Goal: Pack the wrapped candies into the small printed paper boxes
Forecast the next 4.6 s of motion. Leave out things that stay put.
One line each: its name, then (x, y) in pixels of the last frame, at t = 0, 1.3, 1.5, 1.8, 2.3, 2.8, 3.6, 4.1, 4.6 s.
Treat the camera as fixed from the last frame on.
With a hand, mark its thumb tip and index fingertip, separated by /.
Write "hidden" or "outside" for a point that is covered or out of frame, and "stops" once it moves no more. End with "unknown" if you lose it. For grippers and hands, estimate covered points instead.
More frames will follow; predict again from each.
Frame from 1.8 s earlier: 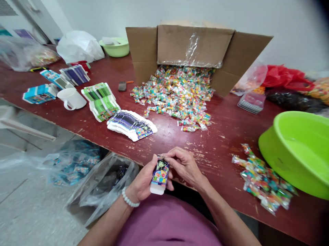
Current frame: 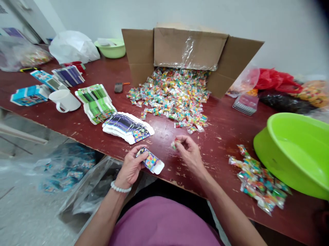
purple printed paper box: (150, 161) (161, 170) (162, 170) (160, 173) (159, 177) (156, 176) (157, 179) (146, 176) (100, 181)
wrapped candy: (174, 146) (166, 161) (164, 163) hidden hidden hidden hidden hidden hidden
left hand: (150, 153)/(145, 147) (170, 172)/(167, 163) (169, 175)/(168, 164) (166, 166)/(167, 162) (156, 158)/(163, 157) (155, 158)/(161, 157) (155, 155)/(167, 156) (144, 156)/(151, 153) (101, 173)/(94, 167)
right hand: (176, 141)/(175, 138) (169, 163)/(167, 163) (170, 164)/(170, 166) (173, 164)/(165, 162) (164, 166)/(168, 155) (162, 167)/(162, 170) (160, 166)/(163, 168) (149, 187)/(143, 160) (143, 138)/(149, 129)

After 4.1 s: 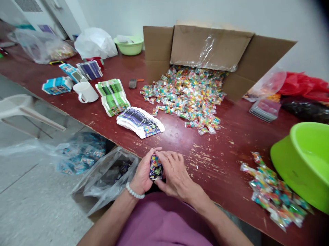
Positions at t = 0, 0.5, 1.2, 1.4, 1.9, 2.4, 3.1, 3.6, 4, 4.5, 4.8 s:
purple printed paper box: (156, 168) (112, 167) hidden hidden hidden hidden hidden hidden hidden hidden hidden
purple printed paper box: hidden (150, 127) (163, 140) (162, 161) (162, 166) (165, 161) (162, 164) (168, 162) (168, 170) (165, 173) (167, 171)
left hand: (155, 149)/(161, 148) (114, 160)/(108, 154) (139, 148)/(141, 140) (158, 157)/(162, 151) (158, 175)/(168, 174) (168, 171)/(168, 179) (173, 166)/(171, 166) (169, 163)/(162, 147) (168, 162)/(169, 159) (164, 153)/(172, 152) (167, 152)/(175, 151)
right hand: (158, 179)/(154, 153) (154, 133)/(160, 124) (175, 135)/(174, 138) (174, 147)/(172, 150) (166, 160)/(168, 141) (168, 163)/(168, 157) (169, 159)/(172, 153) (175, 157)/(175, 150) (174, 159)/(176, 153) (173, 160)/(172, 164) (171, 160)/(172, 162)

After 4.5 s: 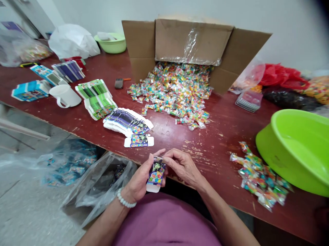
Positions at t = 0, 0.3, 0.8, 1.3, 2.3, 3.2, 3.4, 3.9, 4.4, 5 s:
purple printed paper box: (156, 174) (158, 172) (160, 173) (161, 173) (157, 156) (166, 167) (166, 166) (162, 170) (159, 172) (156, 173)
wrapped candy: hidden hidden hidden hidden (188, 139) (166, 157) hidden hidden hidden hidden
left hand: (155, 154)/(164, 151) (157, 153)/(166, 151) (159, 155)/(167, 152) (159, 153)/(169, 151) (155, 151)/(148, 147) (172, 175)/(173, 161) (170, 173)/(172, 159) (164, 155)/(170, 156) (162, 153)/(168, 156) (159, 154)/(166, 150)
right hand: (163, 160)/(164, 164) (161, 161)/(163, 163) (163, 160)/(166, 164) (165, 159)/(167, 164) (185, 137)/(188, 134) (171, 158)/(166, 157) (172, 155)/(172, 145) (168, 159)/(169, 151) (164, 161)/(164, 163) (159, 169)/(157, 166)

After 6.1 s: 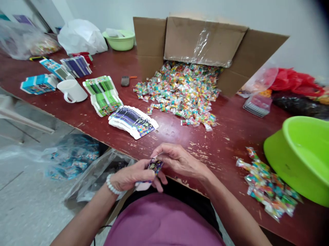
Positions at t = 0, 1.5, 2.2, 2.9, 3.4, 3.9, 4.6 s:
purple printed paper box: (152, 170) (160, 168) (166, 164) (165, 174) (164, 176) (163, 177) (154, 160)
left hand: (154, 173)/(164, 170) (171, 170)/(169, 173) (167, 164)/(160, 149) (165, 160)/(164, 154) (161, 155)/(171, 153) (163, 156)/(168, 151) (156, 151)/(151, 145)
right hand: (158, 157)/(153, 160) (167, 163)/(167, 157) (170, 158)/(169, 150) (171, 159)/(169, 161) (166, 160)/(169, 163) (166, 165)/(165, 167) (183, 128)/(179, 121)

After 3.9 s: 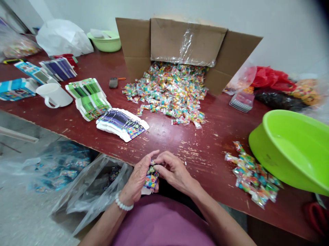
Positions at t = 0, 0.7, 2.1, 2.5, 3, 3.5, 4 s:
purple printed paper box: (151, 178) (144, 162) (157, 167) (159, 167) (158, 170) (156, 171) (153, 172)
left hand: (152, 157)/(158, 151) (147, 152)/(142, 146) (164, 169)/(165, 160) (168, 171)/(167, 159) (165, 164)/(167, 162) (159, 157)/(163, 157) (154, 152)/(162, 152)
right hand: (156, 166)/(155, 168) (173, 128)/(170, 120) (172, 156)/(166, 156) (165, 159)/(166, 158) (165, 162)/(160, 165) (161, 161)/(160, 156) (161, 161)/(160, 163)

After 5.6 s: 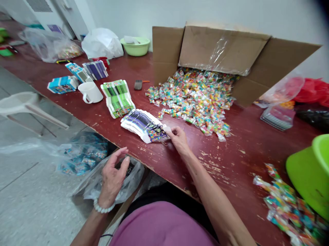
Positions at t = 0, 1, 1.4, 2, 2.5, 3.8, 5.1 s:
purple printed paper box: (158, 133) (170, 176) (171, 180) (172, 168) (174, 177) (170, 181) (166, 167)
left hand: (129, 157)/(125, 149) (168, 176)/(180, 184) (179, 189)/(181, 185) (176, 172)/(173, 164) (176, 173)/(172, 162) (171, 161)/(178, 166) (166, 161)/(160, 156)
right hand: (166, 131)/(168, 133) (173, 172)/(177, 157) (180, 180)/(181, 178) (179, 163)/(180, 170) (182, 164)/(179, 165) (174, 165)/(175, 168) (208, 148)/(208, 150)

